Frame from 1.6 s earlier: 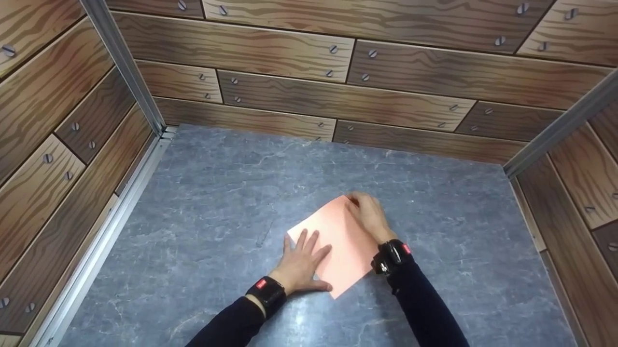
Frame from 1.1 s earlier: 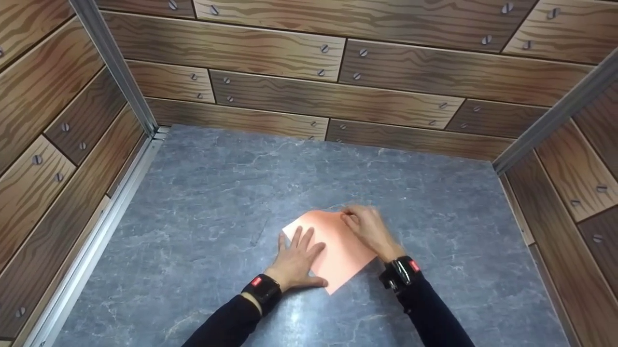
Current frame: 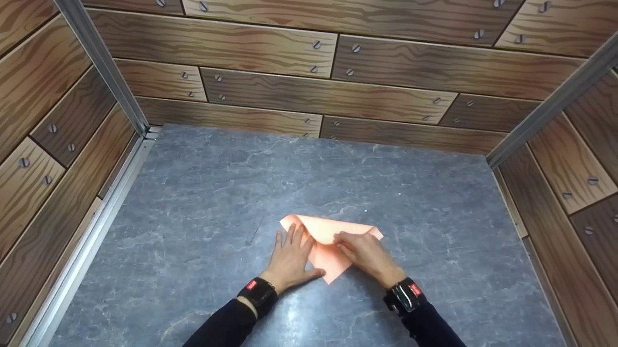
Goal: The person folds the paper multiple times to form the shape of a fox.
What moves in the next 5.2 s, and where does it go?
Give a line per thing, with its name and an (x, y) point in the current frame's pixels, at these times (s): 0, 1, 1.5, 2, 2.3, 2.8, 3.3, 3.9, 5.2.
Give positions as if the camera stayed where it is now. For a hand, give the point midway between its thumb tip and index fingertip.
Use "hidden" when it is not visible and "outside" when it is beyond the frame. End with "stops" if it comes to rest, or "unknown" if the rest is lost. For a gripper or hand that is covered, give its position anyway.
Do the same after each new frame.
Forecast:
left hand: (328, 255) (314, 257) (313, 251) (313, 251) (313, 251) (313, 252) (313, 251) (313, 252) (327, 245)
right hand: (344, 247) (338, 262) (341, 261) (342, 265) (342, 264) (337, 253) (336, 256) unknown

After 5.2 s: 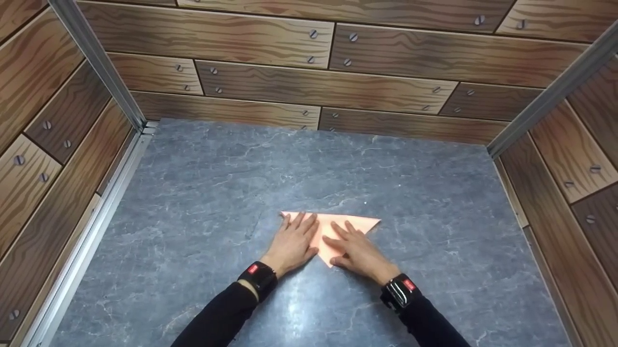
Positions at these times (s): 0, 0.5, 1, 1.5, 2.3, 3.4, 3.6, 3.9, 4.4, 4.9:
left hand: (327, 238) (328, 239) (327, 239) (306, 235) (325, 237) stops

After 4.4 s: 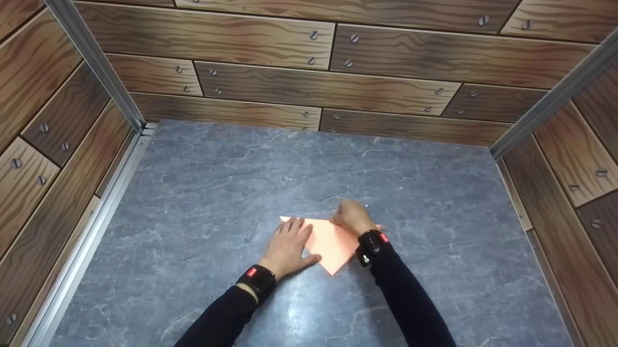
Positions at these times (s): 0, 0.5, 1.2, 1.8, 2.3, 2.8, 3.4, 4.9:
salmon pink origami paper: (331, 240) (332, 239) (331, 239) (332, 239) (331, 241) (335, 236) (336, 233) (319, 225)
left hand: (325, 244) (326, 243) (326, 243) (325, 240) (326, 224) (339, 222) (339, 224) (321, 218)
right hand: (344, 223) (371, 226) (395, 228) (348, 228) (346, 228) (349, 224) (345, 225) (401, 218)

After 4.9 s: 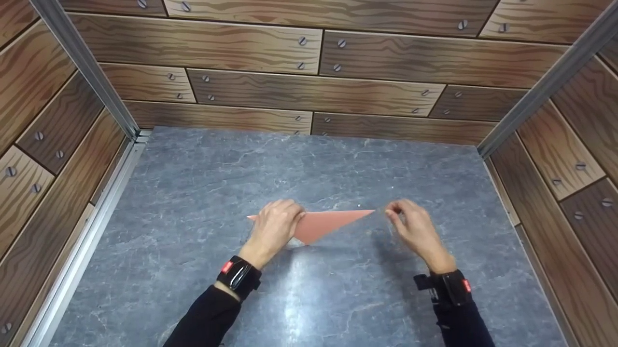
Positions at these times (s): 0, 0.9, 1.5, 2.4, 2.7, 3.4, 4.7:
salmon pink origami paper: (312, 225) (329, 224) (327, 230) (326, 232) (328, 230) (336, 227) (332, 231)
left hand: (314, 218) (336, 217) (329, 222) (325, 224) (320, 222) (299, 218) (308, 221)
right hand: (391, 215) (342, 219) (343, 225) (344, 226) (348, 224) (357, 222) (352, 225)

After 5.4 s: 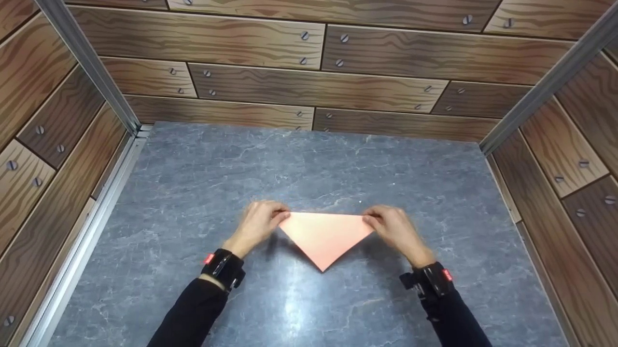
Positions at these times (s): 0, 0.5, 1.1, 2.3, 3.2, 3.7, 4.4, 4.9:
left hand: (299, 217) (300, 223) (300, 222) (319, 242) (322, 238) (322, 239) (323, 239) (323, 245)
right hand: (371, 220) (367, 224) (366, 223) (367, 221) (337, 248) (335, 245) (342, 249) (340, 239)

